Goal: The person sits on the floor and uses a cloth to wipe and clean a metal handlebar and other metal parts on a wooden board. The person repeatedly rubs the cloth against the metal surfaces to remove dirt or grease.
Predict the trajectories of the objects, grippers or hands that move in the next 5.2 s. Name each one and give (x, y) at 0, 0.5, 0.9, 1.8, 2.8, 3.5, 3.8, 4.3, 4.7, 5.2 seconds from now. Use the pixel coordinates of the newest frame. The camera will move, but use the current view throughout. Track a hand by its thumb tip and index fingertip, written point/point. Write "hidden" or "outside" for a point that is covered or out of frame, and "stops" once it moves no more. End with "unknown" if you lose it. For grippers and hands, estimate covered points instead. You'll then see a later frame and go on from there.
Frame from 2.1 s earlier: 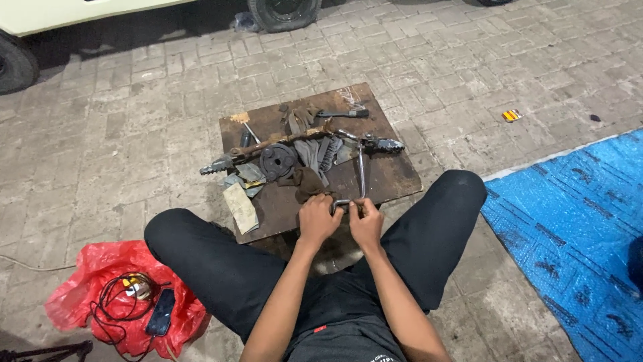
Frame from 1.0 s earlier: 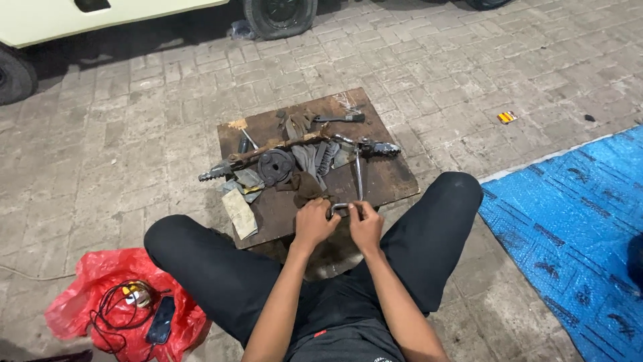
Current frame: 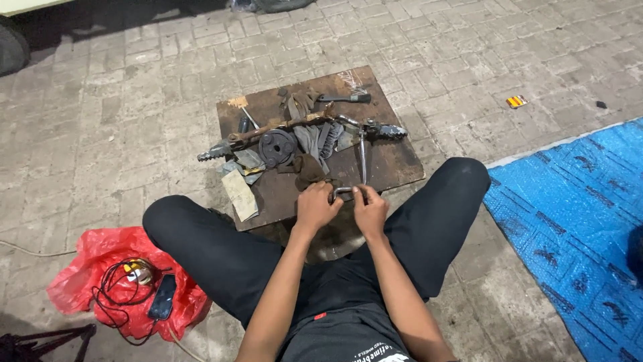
small dark scouring scrap: (362, 192) (366, 191) (363, 191) (357, 194) (363, 194) (376, 192) (362, 190) (362, 195) (363, 195) (354, 196)
right hand: (356, 190)/(356, 189) (362, 188)/(362, 186) (359, 187)/(359, 185) (352, 190)/(352, 188) (358, 190)/(359, 189) (372, 189)/(371, 187) (362, 190)/(362, 185) (358, 190)/(359, 191) (361, 191)/(360, 193) (352, 192)/(351, 194)

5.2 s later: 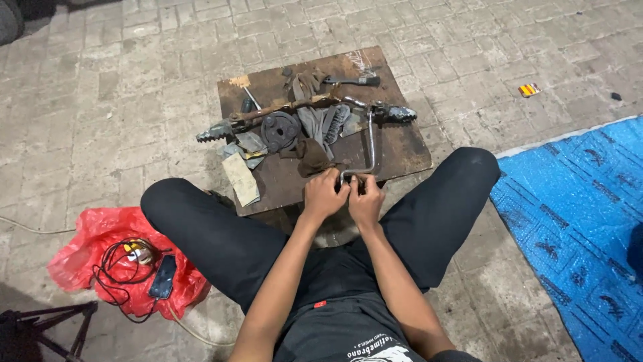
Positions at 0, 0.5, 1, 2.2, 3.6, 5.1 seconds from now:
dirty brown cloth: (310, 155) (310, 155) (310, 155) (310, 155) (327, 145) (332, 159)
left hand: (346, 184)/(336, 183) (347, 185)/(337, 183) (348, 185)/(337, 183) (346, 182)/(339, 176) (329, 156)/(328, 150) (332, 168)/(337, 168)
right hand: (357, 177)/(356, 179) (363, 176)/(364, 177) (364, 176)/(364, 177) (357, 179)/(365, 171) (352, 182)/(352, 179) (340, 174)/(341, 169)

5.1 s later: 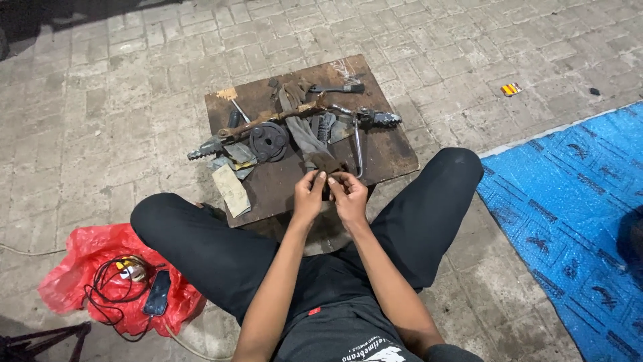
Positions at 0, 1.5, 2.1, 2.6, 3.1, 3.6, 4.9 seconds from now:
small dark scouring scrap: hidden hidden hidden hidden (380, 188) (367, 191) (349, 187)
left hand: (322, 173)/(327, 173) (324, 177)/(326, 176) (324, 174)/(328, 176) (328, 172)/(330, 179) (310, 158)/(304, 146) (343, 198)/(335, 177) (335, 199)/(333, 179)
right hand: (330, 180)/(331, 174) (331, 178)/(330, 175) (331, 179)/(332, 174) (336, 182)/(337, 178) (373, 184)/(374, 182) (358, 187)/(362, 186) (343, 183)/(344, 183)

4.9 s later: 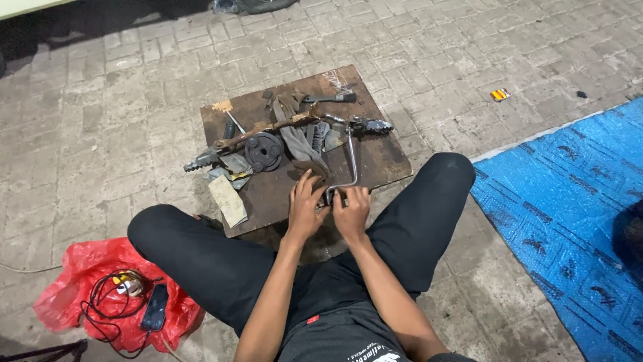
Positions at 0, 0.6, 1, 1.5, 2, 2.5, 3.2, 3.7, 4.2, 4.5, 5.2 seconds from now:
small dark scouring scrap: (343, 196) (353, 194) (352, 194) (344, 197) (351, 195) (354, 194) (361, 190) (347, 195) stops
right hand: (337, 193)/(337, 193) (348, 188)/(349, 189) (347, 189)/(348, 189) (338, 192)/(338, 194) (344, 188)/(346, 192) (346, 188)/(349, 191) (356, 183)/(358, 185) (341, 190)/(342, 189) stops

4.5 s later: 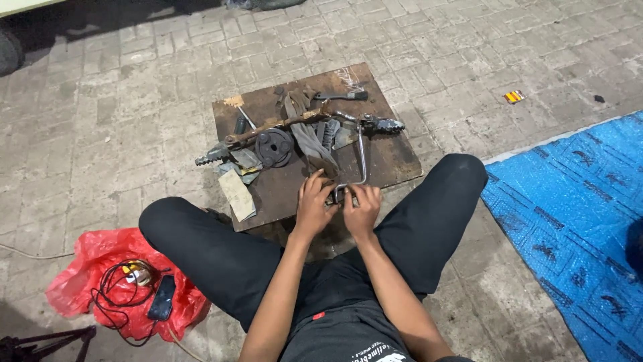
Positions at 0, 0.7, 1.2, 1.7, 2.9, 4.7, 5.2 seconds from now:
small dark scouring scrap: (353, 194) (356, 194) (358, 192) (368, 189) (365, 191) (355, 194) (362, 193)
right hand: (346, 189)/(348, 186) (350, 188)/(350, 187) (352, 185)/(353, 186) (363, 183)/(364, 182) (358, 184)/(359, 185) stops

